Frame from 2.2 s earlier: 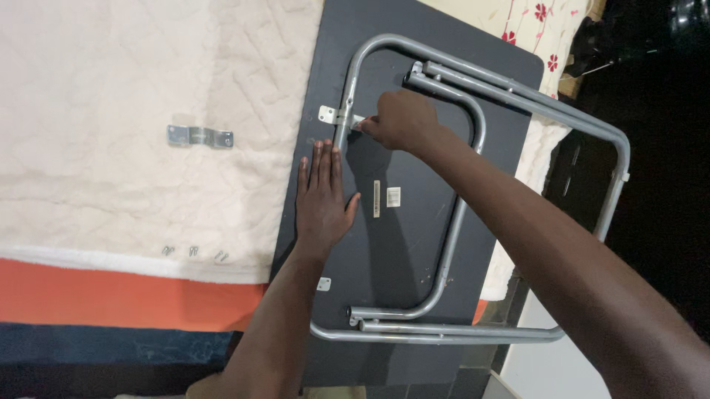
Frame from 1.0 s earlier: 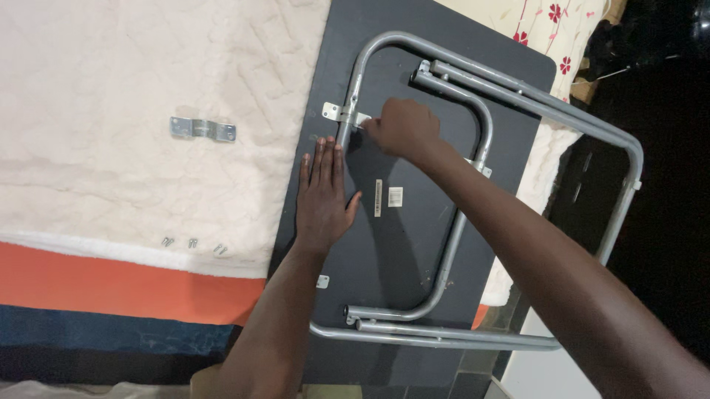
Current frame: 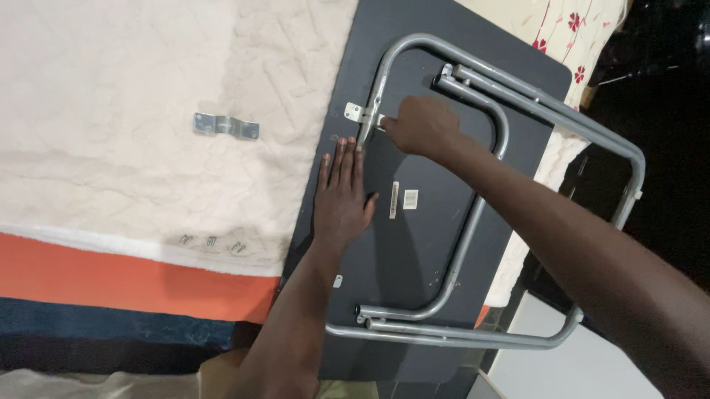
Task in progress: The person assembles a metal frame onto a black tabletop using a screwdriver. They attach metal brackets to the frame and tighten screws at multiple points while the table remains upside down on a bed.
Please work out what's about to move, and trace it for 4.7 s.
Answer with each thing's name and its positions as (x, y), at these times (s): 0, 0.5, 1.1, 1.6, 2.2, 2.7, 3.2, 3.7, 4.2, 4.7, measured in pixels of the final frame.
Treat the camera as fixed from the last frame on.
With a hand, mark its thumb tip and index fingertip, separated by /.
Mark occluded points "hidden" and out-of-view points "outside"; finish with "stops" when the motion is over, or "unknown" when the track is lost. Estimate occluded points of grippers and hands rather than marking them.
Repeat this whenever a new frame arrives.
right hand: (384, 120)/(409, 132) (393, 137)/(421, 124) (382, 112)/(413, 121) (395, 140)/(425, 133) (391, 135)/(421, 126) (389, 119)/(419, 139) (393, 117)/(423, 142) (393, 134)/(421, 132) (393, 127)/(420, 131) (386, 116)/(416, 129)

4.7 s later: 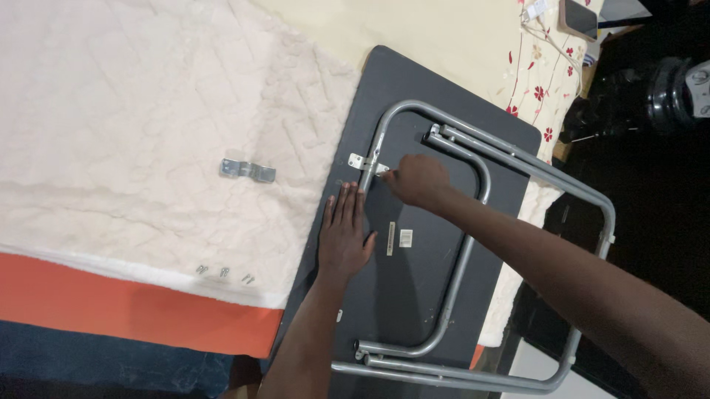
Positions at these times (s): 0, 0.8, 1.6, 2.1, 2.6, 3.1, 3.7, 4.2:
right hand: (383, 174)/(409, 185) (391, 191)/(413, 182) (388, 177)/(402, 196) (407, 180)/(418, 180) (396, 179)/(414, 171) (389, 179)/(405, 193) (401, 180)/(398, 177) (400, 178)/(403, 164)

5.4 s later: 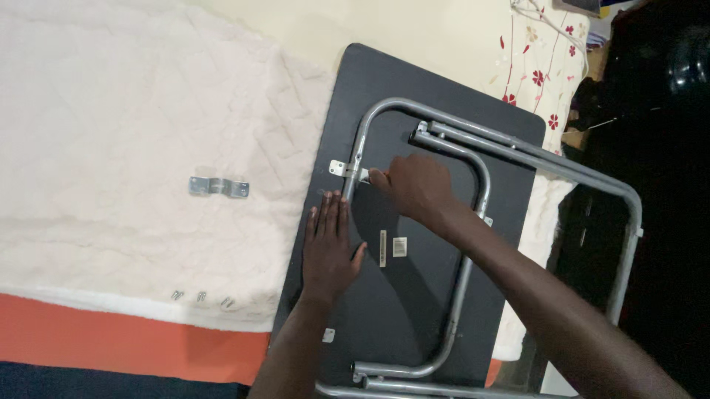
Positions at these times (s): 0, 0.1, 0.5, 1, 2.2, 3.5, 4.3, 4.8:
right hand: (370, 173)/(403, 197) (368, 167)/(399, 197) (384, 172)/(379, 167) (368, 171)/(403, 189) (397, 168)/(397, 160) (368, 178)/(391, 175) (374, 173)/(395, 168) (373, 173)/(404, 173)

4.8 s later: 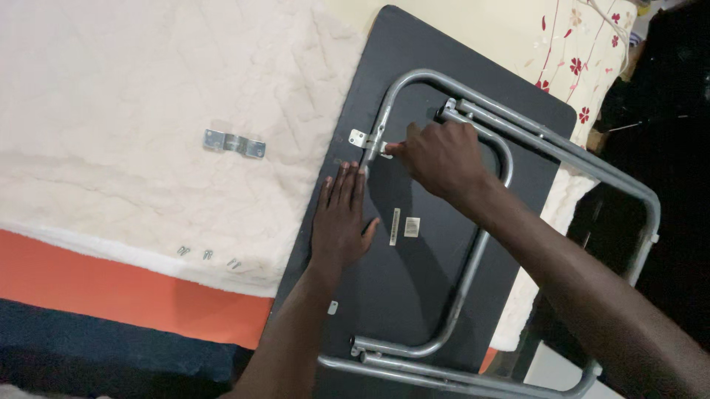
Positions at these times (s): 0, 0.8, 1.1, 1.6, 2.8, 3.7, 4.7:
orange and black screwdriver: (396, 149) (397, 149) (393, 137) (398, 148) (409, 170) (399, 210) (399, 210)
small metal screw: (386, 156) (386, 156) (386, 156) (386, 156) hidden (395, 165) (394, 168)
left hand: (378, 220)/(357, 169) (378, 219)/(358, 168) (378, 220)/(359, 169) (376, 220)/(358, 169) (374, 217)/(358, 170) (363, 218)/(357, 179) (357, 220)/(354, 178)
right hand: (397, 152)/(428, 156) (390, 145)/(417, 148) (403, 151)/(396, 150) (397, 145)/(428, 156) (392, 167)/(394, 167) stops

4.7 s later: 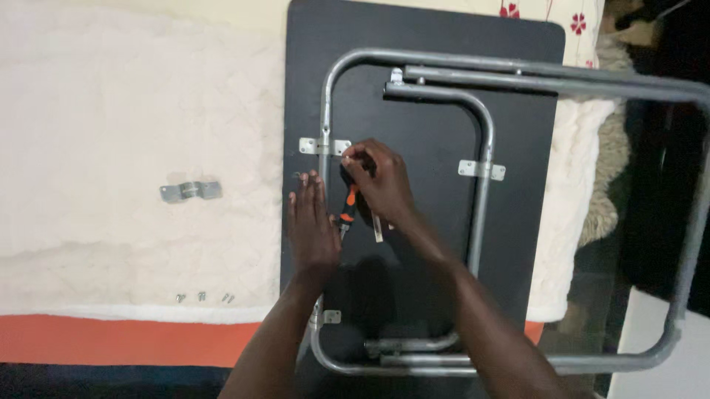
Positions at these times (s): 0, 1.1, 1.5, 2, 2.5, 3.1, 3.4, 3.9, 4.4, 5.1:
orange and black screwdriver: (348, 211) (348, 211) (348, 211) (348, 211) (348, 211) (348, 211) (348, 211) (348, 211) (377, 212) (370, 124)
small metal screw: (344, 157) (173, 217) (176, 235) stops
left hand: (335, 215)/(316, 175) (308, 214)/(293, 183) (170, 315)/(166, 285) (192, 269)/(195, 253) (332, 308)/(334, 303) (304, 363)/(300, 353) (280, 378)/(272, 366) (291, 366)/(280, 337) (348, 277)/(334, 205) (351, 227)/(347, 193)
right hand: (345, 160)/(347, 154) (178, 221)/(182, 211) (146, 181)/(148, 168) (408, 289)/(414, 278) (608, 280)/(611, 268) (606, 222)/(606, 203) (574, 250)/(569, 227) outside (386, 221)/(379, 197) (372, 129)/(393, 122)

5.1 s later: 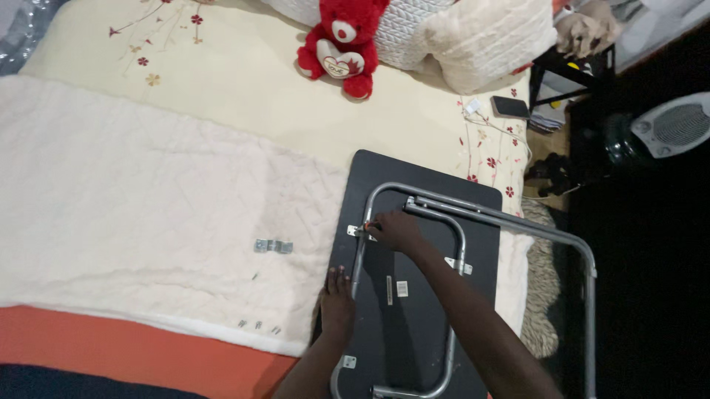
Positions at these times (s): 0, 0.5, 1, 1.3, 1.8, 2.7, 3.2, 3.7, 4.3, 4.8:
right hand: (370, 231)/(381, 229) (363, 227)/(378, 228) (361, 219)/(372, 221) (359, 225)/(372, 222) (364, 229)/(376, 226) (370, 232)/(368, 227) (372, 226)/(374, 224) (369, 230)/(370, 226) (361, 224)/(369, 221) (364, 230)/(366, 227)

